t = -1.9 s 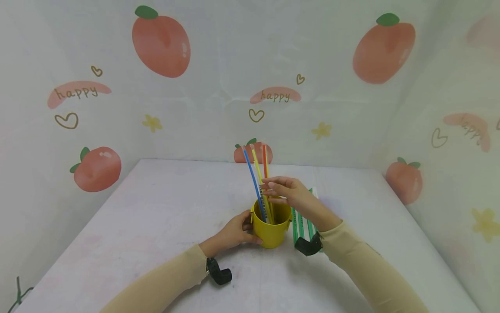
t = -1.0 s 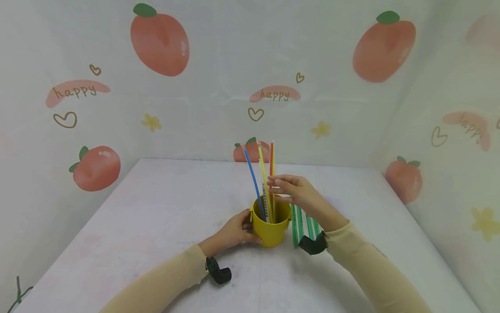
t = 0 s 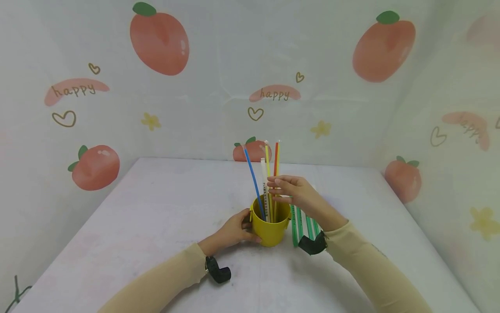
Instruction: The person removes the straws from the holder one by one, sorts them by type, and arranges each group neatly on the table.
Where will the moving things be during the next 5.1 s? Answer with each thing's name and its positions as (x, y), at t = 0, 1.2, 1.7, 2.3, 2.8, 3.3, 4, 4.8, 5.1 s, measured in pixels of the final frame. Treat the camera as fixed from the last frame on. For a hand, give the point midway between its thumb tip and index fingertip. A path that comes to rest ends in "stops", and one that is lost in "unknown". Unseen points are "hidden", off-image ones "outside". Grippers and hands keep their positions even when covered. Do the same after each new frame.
white paper-wrapped straw: (266, 191) (266, 190) (263, 190) (259, 190) (258, 190) (258, 191) (262, 189) (282, 167) (300, 154)
right hand: (269, 181) (267, 177) (263, 180) (258, 183) (254, 185) (254, 190) (257, 188) (283, 154) (302, 139)

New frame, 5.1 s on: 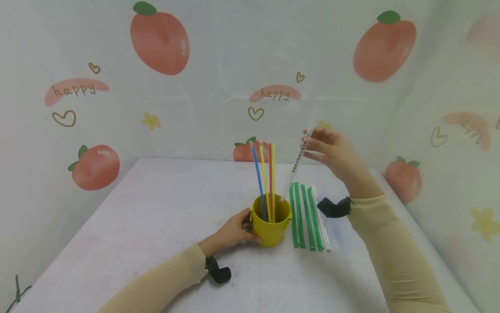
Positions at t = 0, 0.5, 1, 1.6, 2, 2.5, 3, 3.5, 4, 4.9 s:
white paper-wrapped straw: (301, 154) (326, 157) (329, 174) (331, 199) (332, 208) (331, 216) stops
right hand: (303, 139) (325, 138) (330, 156) (330, 179) (329, 191) (327, 198) (324, 202) stops

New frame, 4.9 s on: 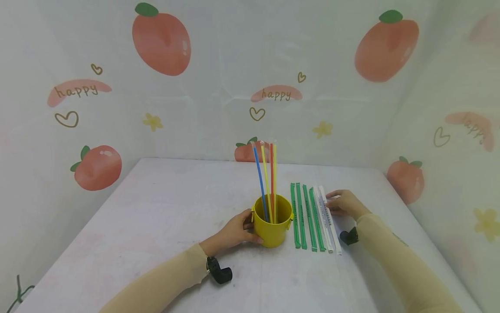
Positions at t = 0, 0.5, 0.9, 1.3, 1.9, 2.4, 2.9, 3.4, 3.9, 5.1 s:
yellow straw: (275, 183) (275, 183) (275, 183) (275, 183) (275, 183) (275, 183) (275, 183) (275, 183) (275, 183) (287, 174)
right hand: (326, 203) (327, 203) (327, 203) (328, 201) (317, 173) (292, 167) (277, 171) (273, 175) (272, 179) (285, 166)

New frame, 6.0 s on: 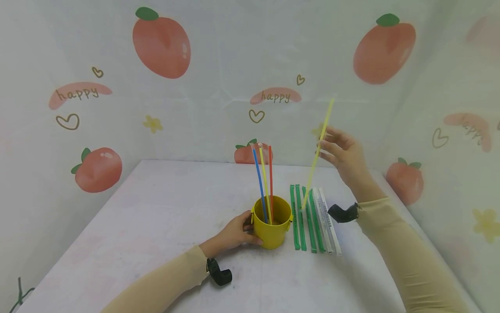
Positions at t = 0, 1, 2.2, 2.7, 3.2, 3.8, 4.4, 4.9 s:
yellow straw: (318, 152) (336, 195) (339, 221) (338, 222) stops
right hand: (319, 136) (338, 173) (334, 201) (334, 204) stops

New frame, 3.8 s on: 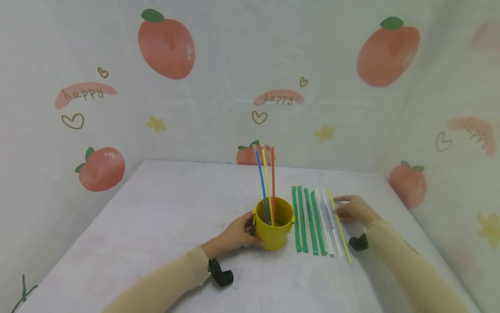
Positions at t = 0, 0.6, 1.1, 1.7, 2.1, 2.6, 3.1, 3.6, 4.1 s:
right hand: (336, 207) (337, 208) (338, 208) (337, 208) (335, 196) (318, 174) (302, 166) (287, 168) (276, 172)

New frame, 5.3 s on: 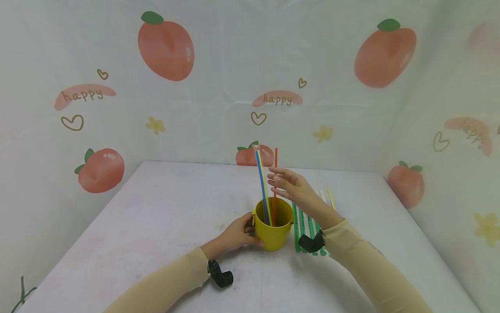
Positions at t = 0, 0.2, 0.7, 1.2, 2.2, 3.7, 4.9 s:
yellow straw: (265, 187) (265, 187) (265, 187) (261, 188) (257, 189) (251, 193) (271, 182)
right hand: (269, 175) (267, 175) (262, 177) (258, 182) (256, 188) (251, 199) (268, 184)

